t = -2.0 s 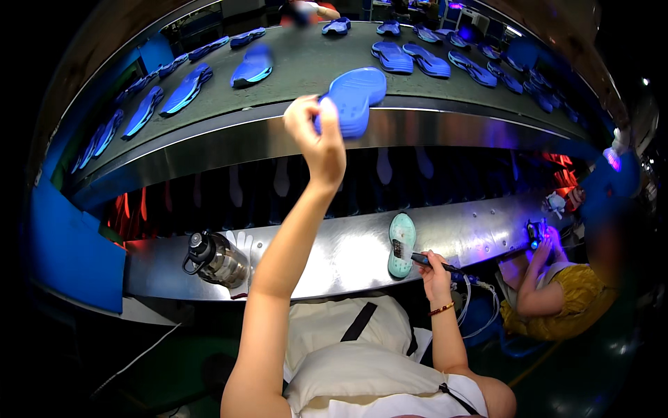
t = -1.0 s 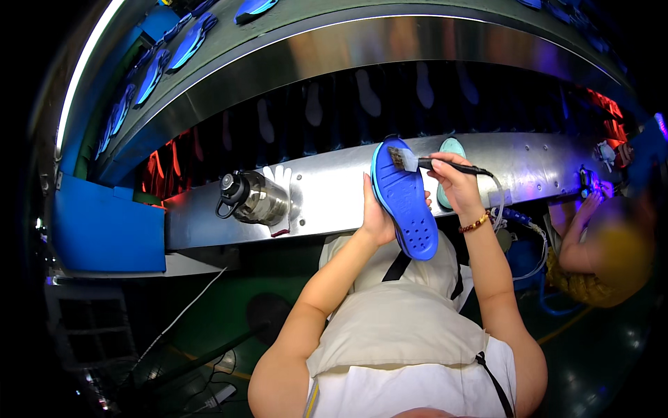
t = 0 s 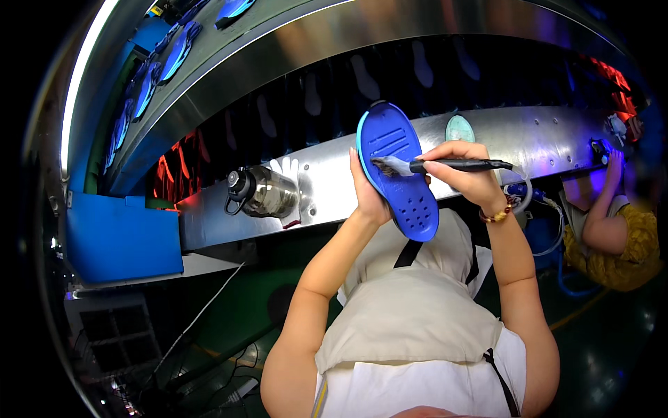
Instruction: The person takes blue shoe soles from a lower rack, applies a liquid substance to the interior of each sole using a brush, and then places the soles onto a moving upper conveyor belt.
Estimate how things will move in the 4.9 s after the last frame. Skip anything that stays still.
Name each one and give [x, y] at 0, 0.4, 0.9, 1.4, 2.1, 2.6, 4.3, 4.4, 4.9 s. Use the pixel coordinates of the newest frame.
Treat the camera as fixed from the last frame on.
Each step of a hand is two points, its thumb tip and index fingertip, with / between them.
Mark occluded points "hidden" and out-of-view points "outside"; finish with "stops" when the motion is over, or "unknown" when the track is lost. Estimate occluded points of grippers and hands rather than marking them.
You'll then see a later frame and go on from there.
blue shoe sole: [397, 170] [377, 157] [365, 141] [404, 127] [428, 192] [409, 176] [398, 125] [396, 127] [401, 116]
black glue brush with hose: [438, 165] [442, 199] [450, 189] [445, 190] [471, 210] [466, 184] [448, 175] [443, 181] [453, 167]
left hand: [347, 150]/[410, 146] [323, 149]/[394, 132] [308, 138]/[375, 114] [369, 147]/[411, 138] [407, 179]/[418, 184] [359, 159]/[391, 171] [360, 136]/[395, 117] [362, 138]/[396, 118] [367, 128]/[399, 111]
right hand: [428, 169]/[422, 161] [430, 211]/[424, 198] [443, 203]/[438, 189] [438, 195]/[429, 184] [464, 231]/[453, 220] [460, 199]/[453, 183] [446, 181]/[440, 172] [442, 187]/[437, 177] [449, 186]/[444, 172]

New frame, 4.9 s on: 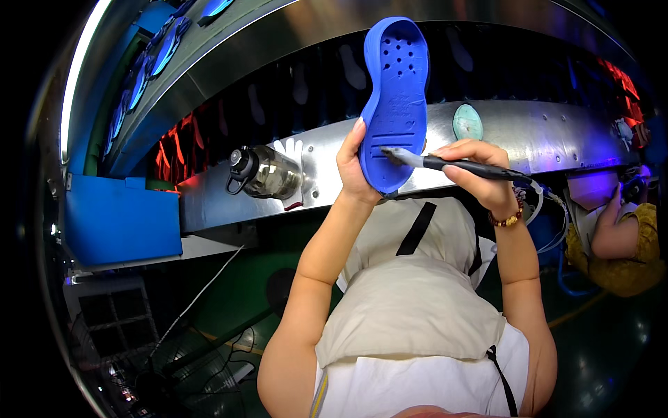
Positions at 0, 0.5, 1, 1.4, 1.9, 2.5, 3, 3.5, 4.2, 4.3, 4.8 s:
blue shoe sole: [395, 107] [416, 122] [431, 173] [415, 155] [413, 148] [414, 136] [408, 123] outside outside stops
black glue brush with hose: [447, 165] [458, 213] [473, 205] [478, 177] [441, 137] [467, 121] [462, 161] [484, 157] [471, 158] [472, 159] [466, 158]
left hand: [357, 119]/[393, 101] [378, 115]/[411, 113] [413, 152]/[425, 159] [395, 141]/[413, 146] [406, 139]/[418, 136] [402, 134]/[410, 126] [383, 123]/[401, 114] outside outside outside outside
right hand: [441, 184]/[436, 170] [445, 222]/[438, 208] [468, 214]/[457, 208] [466, 192]/[458, 181] [425, 129]/[430, 143] [469, 104]/[459, 116] [473, 151]/[465, 151] [493, 148]/[489, 150] [478, 150]/[474, 155] [478, 150]/[473, 154] [473, 152]/[472, 155]

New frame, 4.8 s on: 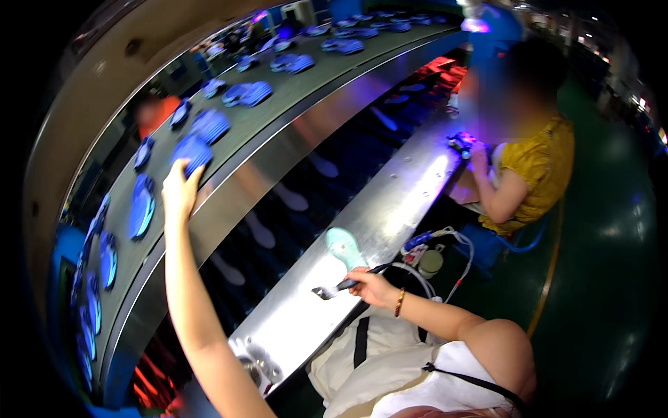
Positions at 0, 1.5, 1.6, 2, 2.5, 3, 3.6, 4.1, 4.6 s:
blue shoe sole: [191, 156] [322, 308] [320, 306] [307, 317] [308, 311] [279, 312] [273, 308] [311, 288] [330, 308]
black glue brush with hose: [348, 283] [322, 269] [321, 290] [345, 304] [336, 300] [345, 304] [350, 304] [358, 303] [364, 304]
left hand: [202, 166]/[189, 160] [286, 312]/[318, 285] [287, 311]/[310, 284] [273, 321]/[308, 295] [268, 320]/[305, 290] [244, 331]/[277, 287] [237, 322]/[269, 283] [291, 308]/[310, 292] [305, 309]/[324, 304]
right hand: [350, 274]/[350, 277] [314, 274]/[310, 270] [310, 296]/[304, 289] [341, 312]/[335, 308] [332, 310]/[325, 308] [347, 319]/[335, 314] [354, 309]/[340, 307] [357, 316]/[344, 314] [369, 316]/[355, 317]

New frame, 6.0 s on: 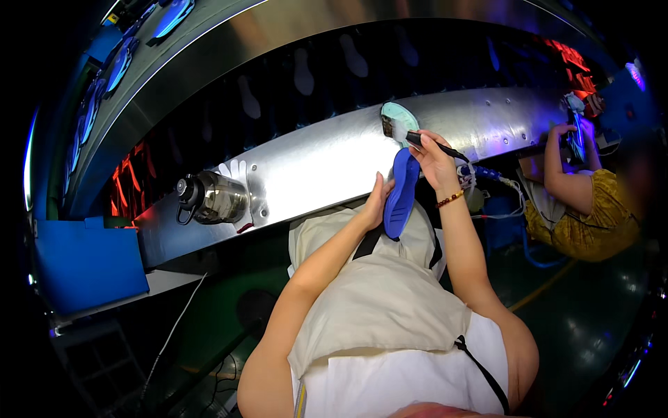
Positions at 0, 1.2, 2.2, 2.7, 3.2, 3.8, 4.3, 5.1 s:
blue shoe sole: [401, 193] [359, 165] [314, 157] [310, 152] [301, 146] [326, 116] [330, 103] [363, 173]
black glue brush with hose: [423, 140] [406, 173] [383, 211] [388, 183] [399, 189] [381, 183] [385, 189] [414, 181]
left hand: [382, 172]/[404, 180] [316, 151]/[373, 145] [256, 150]/[321, 122] [250, 142]/[319, 118] [240, 133]/[307, 107] [288, 136]/[328, 114] [284, 123]/[327, 106] [336, 156]/[355, 164]
right hand: [426, 139]/[422, 132] [402, 170]/[396, 165] [368, 213]/[359, 202] [382, 200]/[373, 187] [395, 200]/[385, 190] [377, 188]/[369, 177] [376, 204]/[370, 193] [407, 195]/[393, 189]

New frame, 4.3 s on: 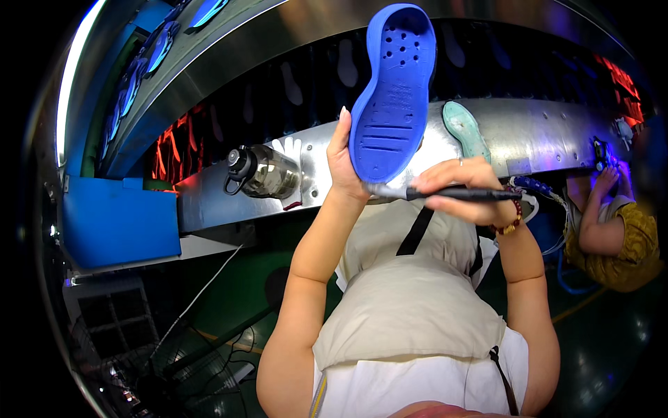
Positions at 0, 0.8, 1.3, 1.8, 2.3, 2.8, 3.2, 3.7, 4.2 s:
blue shoe sole: [394, 94] [420, 170] [405, 165] [402, 168] [401, 161] [400, 147] [354, 56] outside outside
black glue brush with hose: [444, 192] [471, 187] [467, 183] [428, 144] [428, 135] [436, 143] [484, 159] [483, 164] [477, 162]
left hand: [344, 109]/[391, 97] [396, 149]/[413, 161] [378, 148]/[397, 156] [397, 145]/[416, 150] [392, 148]/[408, 146] [381, 141]/[398, 143] [300, 77]/[334, 54] outside outside
right hand: [432, 206]/[428, 194] [462, 201]/[449, 192] [458, 195]/[450, 185] [406, 144]/[415, 157] [414, 127]/[420, 142] [419, 134]/[419, 131] [504, 140]/[489, 149] [498, 150]/[487, 156] [491, 150]/[481, 155]

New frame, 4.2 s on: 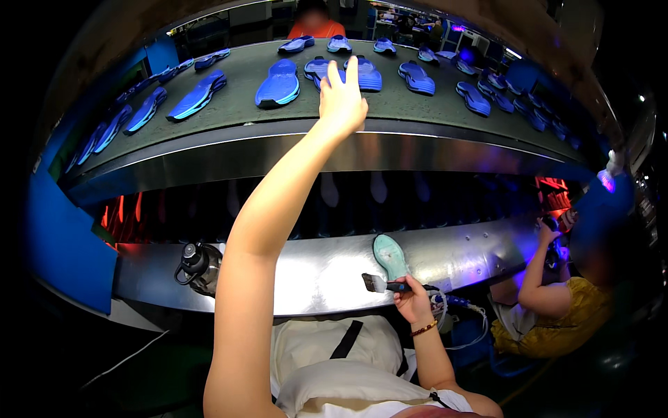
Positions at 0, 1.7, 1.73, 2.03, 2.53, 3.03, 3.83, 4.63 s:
blue shoe sole: [320, 72] [355, 289] [356, 289] [355, 285] [330, 275] [352, 278] [325, 256] [369, 251]
black glue brush with hose: [397, 286] [387, 276] [385, 273] [379, 258] [381, 306] [388, 275] [394, 316] [395, 315]
left hand: [362, 102]/[348, 61] [317, 264]/[365, 271] [318, 264]/[367, 270] [320, 265]/[361, 265] [295, 254]/[338, 256] [311, 254]/[358, 254] [272, 245]/[334, 233] [331, 255]/[359, 257]
right hand: [410, 276]/[401, 281] [392, 275]/[385, 266] [385, 273]/[378, 265] [374, 257]/[370, 251] [369, 313]/[364, 304] [381, 277]/[377, 274] [388, 329]/[382, 318] [393, 328]/[384, 318]

